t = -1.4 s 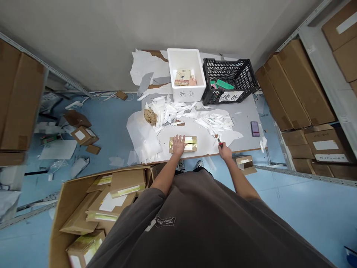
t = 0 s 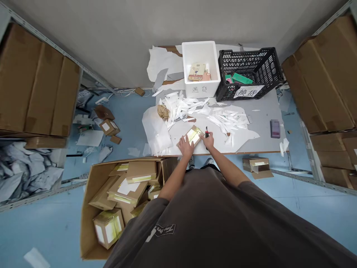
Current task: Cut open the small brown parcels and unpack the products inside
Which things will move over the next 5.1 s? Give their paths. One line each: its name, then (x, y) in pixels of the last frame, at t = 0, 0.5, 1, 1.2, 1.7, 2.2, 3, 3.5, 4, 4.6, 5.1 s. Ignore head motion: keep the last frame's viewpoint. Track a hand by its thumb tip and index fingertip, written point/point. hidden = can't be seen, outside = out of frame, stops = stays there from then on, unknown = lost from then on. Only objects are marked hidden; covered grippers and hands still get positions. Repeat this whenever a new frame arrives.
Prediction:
red and black utility knife: (207, 134) (206, 144) (207, 144) (208, 144) (209, 145) (211, 150) (206, 147) (222, 145) (237, 143) (239, 140) (239, 140)
left hand: (192, 142)/(187, 135) (190, 149)/(198, 145) (193, 150)/(195, 140) (196, 149)/(195, 139) (196, 150)/(196, 140) (196, 146)/(197, 135) (196, 139)/(195, 132) (195, 139)/(194, 133) (193, 139)/(190, 133) (197, 139)/(192, 134) (177, 141)/(174, 135)
right hand: (200, 135)/(206, 133) (200, 143)/(206, 142) unknown

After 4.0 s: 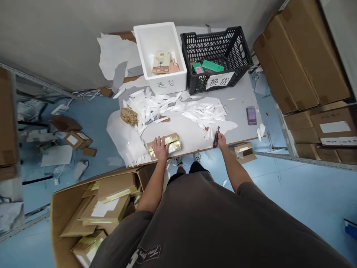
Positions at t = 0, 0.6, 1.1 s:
small brown parcel with yellow tape: (165, 146) (172, 146) (161, 143)
left hand: (168, 143)/(164, 137) (173, 142)/(167, 137) (150, 149)/(146, 142)
right hand: (218, 132)/(216, 136) (184, 144)/(188, 138) unknown

